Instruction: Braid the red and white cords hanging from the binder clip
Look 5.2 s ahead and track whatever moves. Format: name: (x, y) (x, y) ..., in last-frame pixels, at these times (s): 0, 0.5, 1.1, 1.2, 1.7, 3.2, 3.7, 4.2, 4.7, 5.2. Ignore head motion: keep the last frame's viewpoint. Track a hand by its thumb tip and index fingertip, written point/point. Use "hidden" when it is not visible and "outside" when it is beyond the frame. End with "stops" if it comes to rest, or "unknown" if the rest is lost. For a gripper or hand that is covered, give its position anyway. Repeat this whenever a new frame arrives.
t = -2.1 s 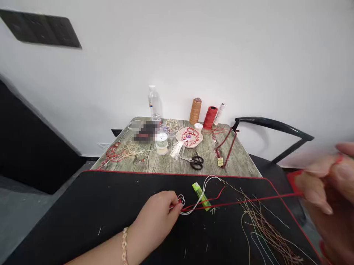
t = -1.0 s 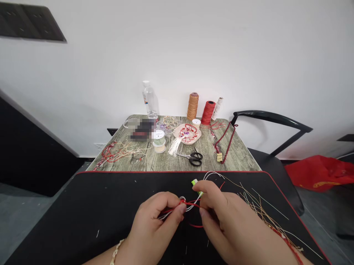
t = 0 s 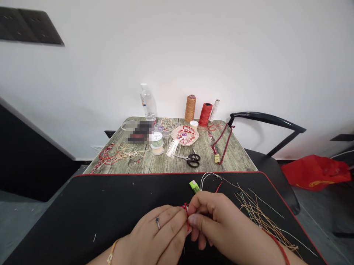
red and white cords: (186, 211) (195, 221) (203, 255) (202, 254) (197, 236) (197, 253) (198, 257) (197, 245) (183, 202) (185, 209)
left hand: (175, 244)/(197, 227) (193, 230)/(195, 240) (200, 254)/(191, 259) (200, 255)/(192, 259) (195, 233)/(193, 245) (193, 256)/(187, 260) unknown
right hand: (192, 219)/(188, 221) (205, 212)/(204, 214) (222, 129)/(226, 133) (217, 131)/(221, 134) (202, 160)/(203, 163) (200, 243)/(201, 246) (200, 242)/(205, 245) (199, 230)/(199, 231) (180, 231)/(180, 219) (174, 259)/outside

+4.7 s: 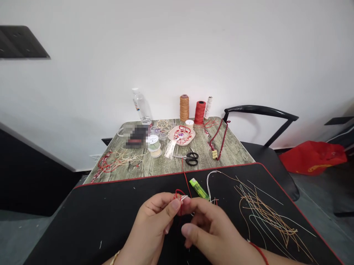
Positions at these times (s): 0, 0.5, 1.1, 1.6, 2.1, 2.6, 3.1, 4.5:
red and white cords: (183, 200) (185, 207) (191, 216) (197, 226) (183, 201) (187, 205) (192, 213) (197, 227)
left hand: (183, 198)/(183, 202) (185, 199)/(183, 207) (192, 211)/(186, 223) (201, 226)/(194, 235) (180, 195)/(181, 196) (185, 203)/(186, 210) (192, 209)/(189, 220) (197, 229)/(193, 232)
right hand: (182, 229)/(182, 217) (179, 256)/outside (198, 217)/(188, 217) (204, 204)/(200, 218) (187, 226)/(187, 217) (181, 231)/(186, 245) (201, 213)/(188, 207) (200, 212)/(196, 221)

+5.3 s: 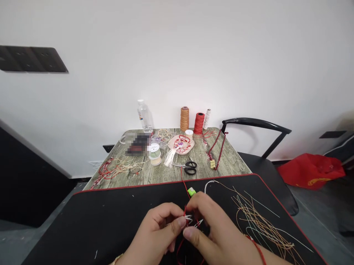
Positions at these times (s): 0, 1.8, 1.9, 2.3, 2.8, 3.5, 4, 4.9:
red and white cords: (189, 220) (183, 210) (197, 195) (210, 178) (205, 166) (203, 173) (205, 183) (209, 183)
yellow binder clip: (212, 164) (212, 164) (212, 164) (212, 164) (212, 162) (215, 157) (218, 157) (227, 156)
right hand: (190, 230)/(192, 221) (193, 215)/(201, 230) (204, 198)/(203, 212) (206, 179)/(206, 193) (215, 156)/(220, 161) (218, 154)/(221, 157) (219, 155)/(225, 156) (221, 156)/(221, 154)

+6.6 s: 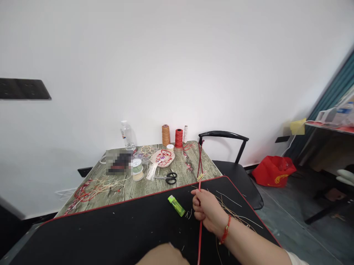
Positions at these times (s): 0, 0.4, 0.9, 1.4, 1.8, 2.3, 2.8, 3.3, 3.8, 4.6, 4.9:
red and white cords: (200, 217) (200, 215) (191, 186) (183, 187) (184, 189) (193, 181) (193, 182) (192, 187) stops
green lighter: (176, 205) (175, 200) (162, 180) (165, 178) stops
left hand: outside (182, 215)/(186, 204) (162, 194)/(172, 191) (190, 175)/(189, 181) (189, 176)/(189, 181) (193, 181)/(193, 186) (194, 179)/(193, 183) (189, 179)/(189, 185) stops
right hand: (194, 192)/(194, 192) (193, 189)/(191, 195) (189, 191)/(188, 199) (186, 203)/(183, 203) (192, 176)/(191, 183) (191, 177)/(191, 181) (192, 176)/(191, 180) (192, 177)/(193, 182) (192, 181)/(192, 185) (193, 186)/(194, 188) (192, 185)/(192, 187)

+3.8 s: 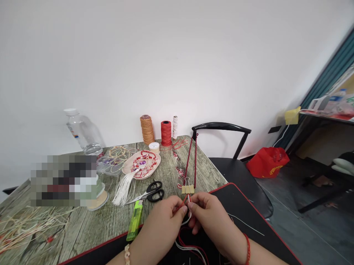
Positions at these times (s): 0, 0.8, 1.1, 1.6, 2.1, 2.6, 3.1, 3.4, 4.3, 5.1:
left hand: (186, 206)/(185, 216) (185, 203)/(182, 215) (185, 203)/(182, 215) (176, 201)/(178, 205) (181, 198)/(182, 195) (188, 197)/(183, 202) (185, 201)/(185, 206) (185, 203)/(186, 207) (184, 199)/(183, 204) (187, 195)/(182, 204)
right hand: (186, 203)/(187, 208) (189, 209)/(191, 214) (187, 207)/(186, 211) (190, 207)/(190, 211) (188, 201)/(191, 208) (189, 206)/(192, 210) (189, 211)/(192, 215) (187, 221)/(191, 229) (184, 218)/(187, 228) (187, 215)/(190, 216)

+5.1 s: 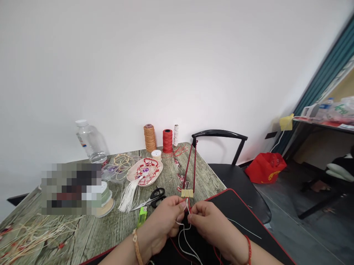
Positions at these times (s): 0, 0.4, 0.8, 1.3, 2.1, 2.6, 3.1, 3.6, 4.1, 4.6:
red and white cords: (186, 219) (189, 223) (189, 226) (190, 229) (187, 219) (188, 216) stops
left hand: (189, 201)/(185, 210) (192, 201)/(184, 209) (190, 200)/(184, 206) (189, 202)/(185, 206) (188, 204)/(188, 205) (189, 205)/(190, 205) (190, 205)/(190, 204) (190, 206)/(189, 205) (185, 208)/(184, 206) (186, 209)/(185, 205)
right hand: (189, 220)/(193, 221) (197, 234)/(200, 235) unknown

